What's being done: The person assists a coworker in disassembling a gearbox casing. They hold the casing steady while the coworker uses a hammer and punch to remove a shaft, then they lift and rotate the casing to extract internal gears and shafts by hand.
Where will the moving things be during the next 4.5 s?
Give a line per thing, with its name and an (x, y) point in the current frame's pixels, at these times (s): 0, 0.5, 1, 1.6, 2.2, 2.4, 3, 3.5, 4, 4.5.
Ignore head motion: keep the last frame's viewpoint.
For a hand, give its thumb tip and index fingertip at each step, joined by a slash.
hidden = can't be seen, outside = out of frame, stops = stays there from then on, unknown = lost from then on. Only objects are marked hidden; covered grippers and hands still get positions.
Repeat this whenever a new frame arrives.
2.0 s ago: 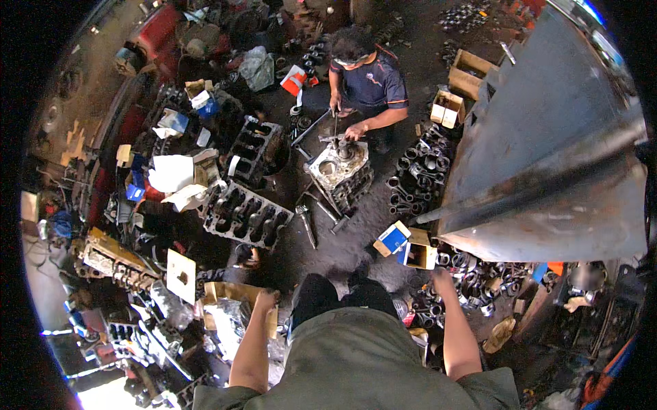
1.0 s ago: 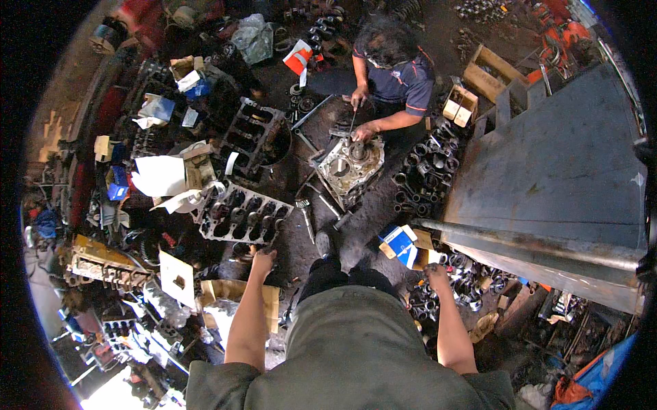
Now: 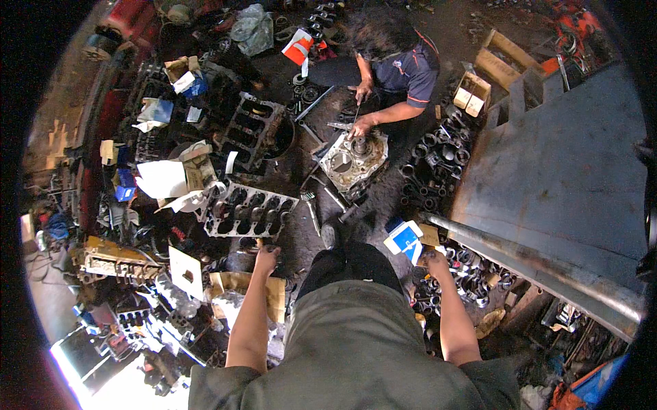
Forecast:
left hand: (279, 247)/(275, 248) (294, 237)/(286, 237) (338, 117)/(332, 118) (339, 115)/(336, 119) (337, 115)/(334, 116) (330, 113)/(331, 110) stops
right hand: (425, 257)/(427, 257) (407, 225)/(410, 227) (387, 128)/(390, 132) (385, 126)/(393, 125) (383, 127)/(391, 124) (391, 125)/(394, 127) (388, 123)/(391, 130) (387, 124)/(387, 128) (386, 123)/(386, 126) (381, 124)/(387, 122)

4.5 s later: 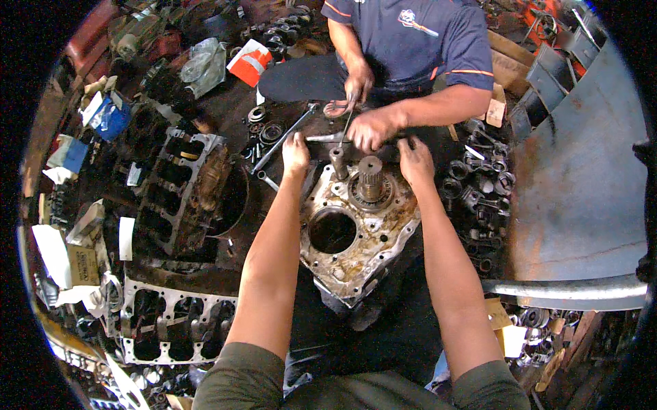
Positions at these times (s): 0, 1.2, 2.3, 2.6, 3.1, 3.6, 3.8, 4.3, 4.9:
right hand: (403, 138)/(409, 139) (398, 150)/(404, 141) (397, 154)/(401, 143) (402, 152)/(412, 135) stops

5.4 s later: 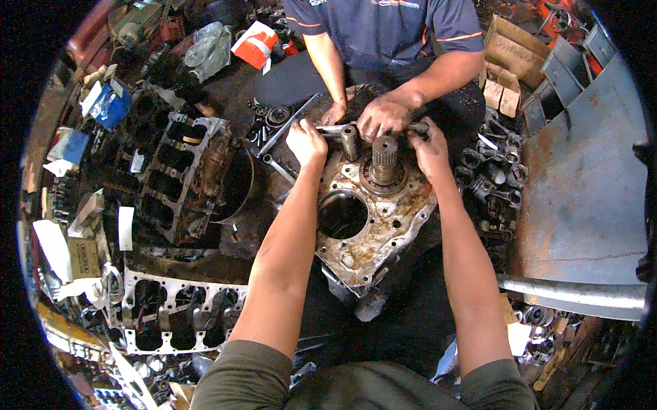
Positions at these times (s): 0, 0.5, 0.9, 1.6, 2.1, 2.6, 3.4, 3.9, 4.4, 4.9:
left hand: (307, 120)/(303, 123) (292, 123)/(293, 126) (290, 121)/(294, 126) (295, 114)/(298, 119) (302, 117)/(297, 122) (310, 124)/(309, 129) (307, 124)/(299, 133) (313, 128)/(301, 133) (311, 132)/(308, 126) (310, 134)/(306, 128)
right hand: (412, 135)/(423, 118) (402, 139)/(411, 125) (402, 139)/(413, 123) (406, 128)/(414, 115) (403, 134)/(414, 119) (408, 133)/(411, 123) (408, 133)/(412, 124) (409, 133)/(417, 122) (408, 132)/(417, 123) (398, 134)/(400, 127)

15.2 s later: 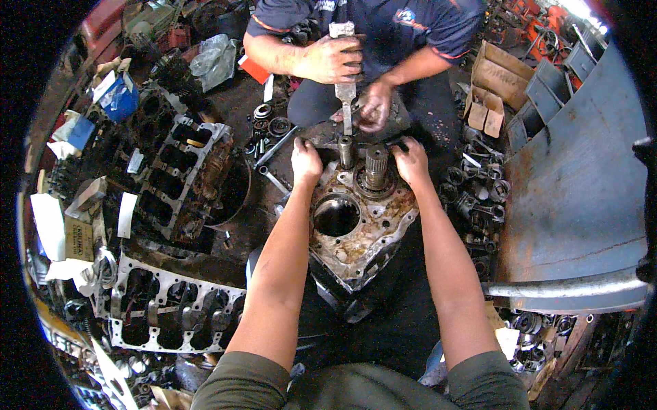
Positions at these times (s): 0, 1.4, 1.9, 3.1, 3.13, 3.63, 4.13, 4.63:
left hand: (307, 142)/(299, 137) (309, 139)/(300, 134) (309, 140)/(301, 134) (309, 144)/(302, 140) (309, 144)/(302, 140) (307, 139)/(301, 137) (269, 174)/(261, 173) (358, 209)/(338, 196)

